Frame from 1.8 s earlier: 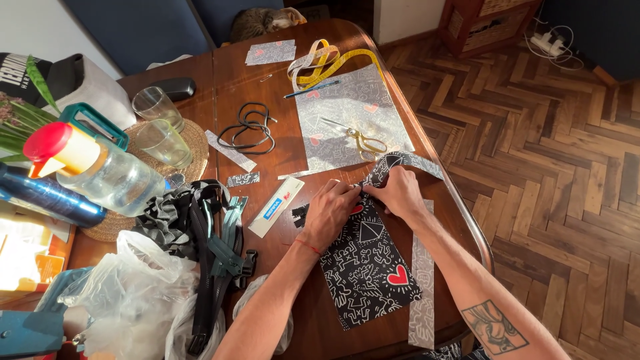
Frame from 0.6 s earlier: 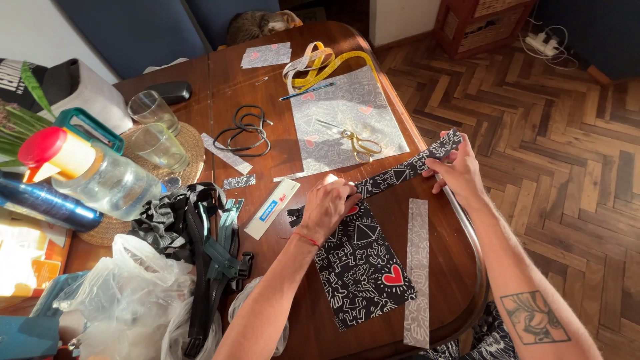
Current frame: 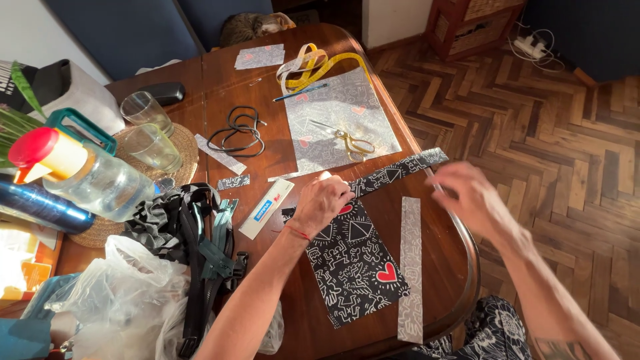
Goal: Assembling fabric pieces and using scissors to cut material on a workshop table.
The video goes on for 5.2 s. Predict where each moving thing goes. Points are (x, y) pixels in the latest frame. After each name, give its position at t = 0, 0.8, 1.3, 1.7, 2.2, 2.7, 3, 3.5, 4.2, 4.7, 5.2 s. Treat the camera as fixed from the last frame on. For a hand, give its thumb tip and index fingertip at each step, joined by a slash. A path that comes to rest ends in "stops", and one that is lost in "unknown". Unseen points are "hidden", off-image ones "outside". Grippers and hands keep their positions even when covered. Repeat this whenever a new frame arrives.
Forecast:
black patterned fabric strip: (397, 171) (381, 184) (397, 189) stops
fabric strip with grey backing: (410, 268) (418, 297) (273, 257) (324, 271) (444, 267) (434, 279) (419, 237) (430, 248) (423, 252) (420, 248) (417, 245)
black zipper on fabric strip: (316, 203) (318, 206) (324, 204) (317, 210) (329, 202) (327, 203) stops
left hand: (354, 196)/(347, 200) (317, 197)/(343, 191) (327, 196)/(349, 192) (344, 197)/(352, 188) (345, 206)/(348, 191) (359, 203)/(346, 196) (353, 207)/(348, 193) (311, 301)/(322, 249) (345, 205)/(337, 193) (341, 212)/(341, 201) (344, 213)/(344, 209)
right hand: (431, 195)/(427, 184) (368, 241)/(360, 224) (294, 223)/(291, 211) (357, 227)/(360, 217) (480, 229)/(474, 228) (413, 234)/(418, 231) (371, 209)/(377, 203) (386, 226)/(385, 225) (388, 223)/(395, 219) stops

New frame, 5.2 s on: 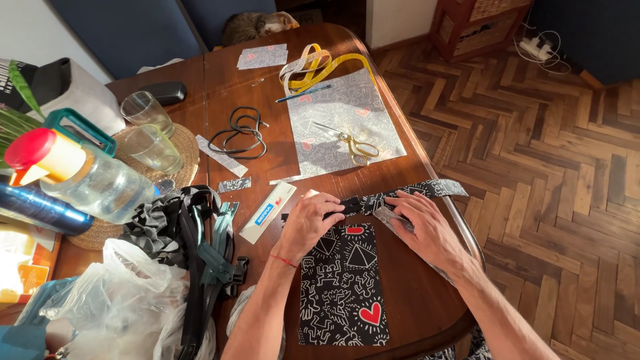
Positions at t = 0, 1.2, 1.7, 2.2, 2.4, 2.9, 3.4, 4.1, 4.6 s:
black patterned fabric strip: (413, 192) (400, 189) (410, 189) (410, 187) (410, 187) (410, 187) (410, 187) (410, 187) (421, 209)
fabric strip with grey backing: (420, 250) (429, 266) (384, 227) (412, 244) (416, 243) (418, 246) (418, 248) (418, 248) (429, 262)
black zipper on fabric strip: (325, 209) (321, 211) (324, 210) (325, 208) (322, 212) (322, 212) (322, 212) (327, 200) (314, 202)
left hand: (345, 216)/(346, 213) (344, 214)/(347, 211) (343, 214)/(346, 210) (335, 225)/(338, 225) (349, 293)/(350, 294) (332, 345)/(346, 342) (339, 339)/(350, 301) (323, 209)/(327, 202) (355, 209)/(360, 200)
right hand: (391, 222)/(397, 221) (378, 227)/(380, 225) (383, 227)/(384, 225) (388, 218)/(389, 214) (386, 216)/(390, 214) (392, 216)/(385, 207) (390, 222)/(380, 200) (391, 221)/(396, 219) (405, 240)/(413, 239)

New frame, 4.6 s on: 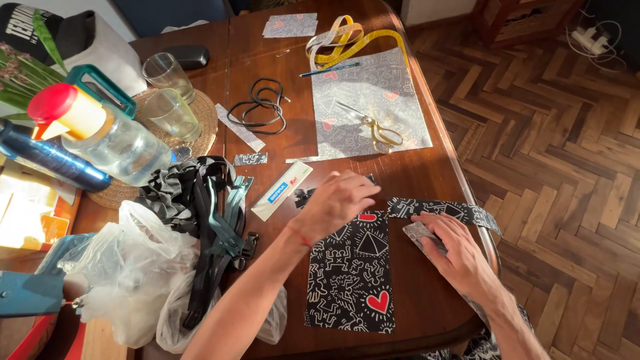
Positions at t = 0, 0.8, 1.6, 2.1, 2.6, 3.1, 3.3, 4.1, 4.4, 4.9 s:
black patterned fabric strip: (444, 210) (447, 213) (472, 207) (427, 219) (455, 258) (380, 271) (365, 275) (290, 237) (320, 276) (320, 276)
fabric strip with grey backing: (445, 266) (465, 272) (460, 262) (444, 254) (435, 274) (391, 276) (354, 265) (303, 247) (309, 275) (309, 275)
black zipper on fabric strip: (333, 192) (340, 195) (340, 195) (340, 195) (340, 195) (340, 195) (340, 195) (340, 195) (340, 195) (348, 191)
black fabric panel with pyramids and hearts: (349, 270) (349, 270) (349, 270) (377, 258) stops
left hand: (374, 201)/(379, 192) (408, 226)/(403, 206) (404, 234)/(412, 183) (381, 323)/(381, 283) (447, 309)/(438, 296) (399, 308)/(386, 282) (361, 302)/(322, 255) (360, 267)/(349, 234) (351, 213)/(346, 195) (357, 224)/(338, 211)
right hand: (423, 240)/(431, 240) (433, 226)/(444, 224) (478, 218)/(490, 182) (448, 229)/(438, 185) (460, 245)/(454, 231) (397, 246)/(401, 253) (357, 228)/(364, 233) (439, 164)/(435, 153) (394, 155)/(381, 147) (408, 176)/(406, 165)

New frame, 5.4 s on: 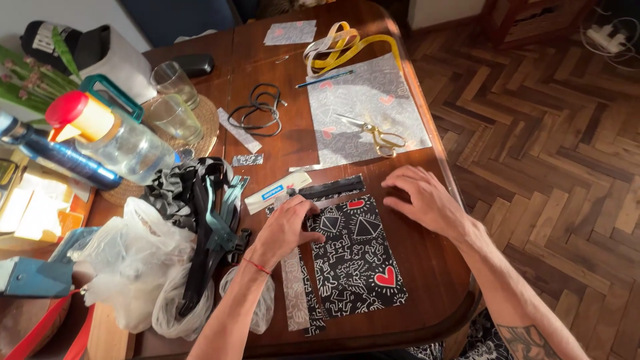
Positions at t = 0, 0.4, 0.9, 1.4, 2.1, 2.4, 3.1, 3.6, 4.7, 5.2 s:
black fabric panel with pyramids and hearts: (355, 254) (349, 261) (344, 202) (318, 189) (471, 85) (607, 157) outside (536, 78) (514, 146) (486, 123)
gold-handled scissors: (373, 130) (370, 128) (441, 106) (553, 152) outside outside outside (635, 50) (600, 81) (581, 53)
left hand: (327, 242)/(318, 214) (331, 239)/(324, 220) (307, 192)/(305, 206) (282, 186)/(275, 213) (398, 94)/(402, 105) (541, 149)/(536, 141) (621, 115)/(613, 108) (489, 139)/(467, 130) (458, 177)/(455, 177) (419, 142)/(413, 133)
right hand: (381, 202)/(385, 188) (372, 158)/(378, 140) (437, 118)/(433, 112) (523, 185)/(530, 177) (596, 111)/(621, 119) outside outside/(639, 131) (565, 104)/(612, 93) (565, 137)/(600, 119) (548, 107)/(583, 92)

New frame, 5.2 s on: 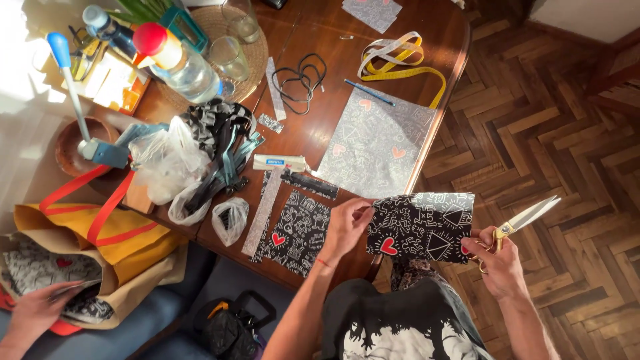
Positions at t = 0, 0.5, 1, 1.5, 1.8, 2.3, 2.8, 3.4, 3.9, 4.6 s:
black fabric panel with pyramids and hearts: (420, 228) (406, 233) (402, 221) (399, 237) (399, 239) (418, 232) (407, 233) (377, 238) (373, 244) (374, 247)
black fabric panel with one heart: (298, 233) (298, 233) (298, 233) (298, 233) (298, 233) (298, 233) (309, 235) (316, 234) (315, 235) (317, 239)
gold-handled scissors: (504, 231) (489, 209) (457, 221) (455, 227) (448, 230) (469, 228) (458, 226) (417, 228) (412, 234) (411, 237)
left hand: (374, 211)/(375, 202) (393, 184)/(394, 185) (377, 214)/(374, 210) (381, 229)/(381, 223) (379, 230)/(381, 222) (373, 258)/(376, 245) (316, 271)/(304, 255) (299, 252)/(284, 247) (288, 246)/(282, 242) (303, 234)/(298, 202)
right hand: (465, 241)/(491, 249) (443, 229)/(473, 231) (422, 226)/(446, 234) (421, 234)/(444, 240) (416, 242)/(437, 243) (435, 238)/(455, 242) (426, 240)/(446, 242) (392, 240)/(405, 238) (388, 249)/(402, 245) (390, 255)/(401, 250)

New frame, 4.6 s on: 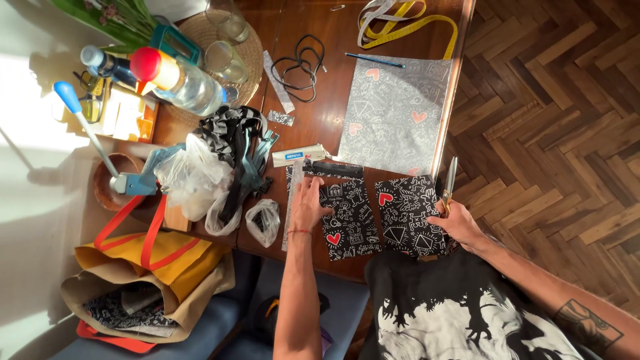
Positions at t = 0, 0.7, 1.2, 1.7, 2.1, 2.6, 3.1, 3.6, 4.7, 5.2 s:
black fabric panel with pyramids and hearts: (410, 215) (405, 218) (382, 224) (384, 218) (384, 220) (396, 206) (411, 187) (432, 161) (450, 78) (390, 78)
black fabric panel with one heart: (349, 219) (343, 221) (323, 230) (350, 233) (354, 230) stops
gold-handled scissors: (447, 197) (438, 200) (416, 202) (429, 196) (411, 196) (419, 177) (440, 145) (484, 120) (470, 46) hidden
left hand: (334, 216)/(322, 186) (323, 216)/(317, 209) (306, 224)/(298, 220) (329, 224)/(324, 212) (335, 224)/(330, 212) (331, 227)/(322, 218) (319, 225)/(298, 217) (326, 228)/(306, 219) (444, 165)/(422, 149) (449, 170)/(425, 150)
right hand: (428, 219)/(439, 213) (421, 221)/(433, 214) (403, 225)/(411, 222) (411, 218)/(422, 211) (395, 219)/(410, 211) (415, 187)/(418, 185) (425, 166)/(440, 163) (455, 147)/(474, 137) (464, 77)/(452, 70) (398, 58)/(385, 45)

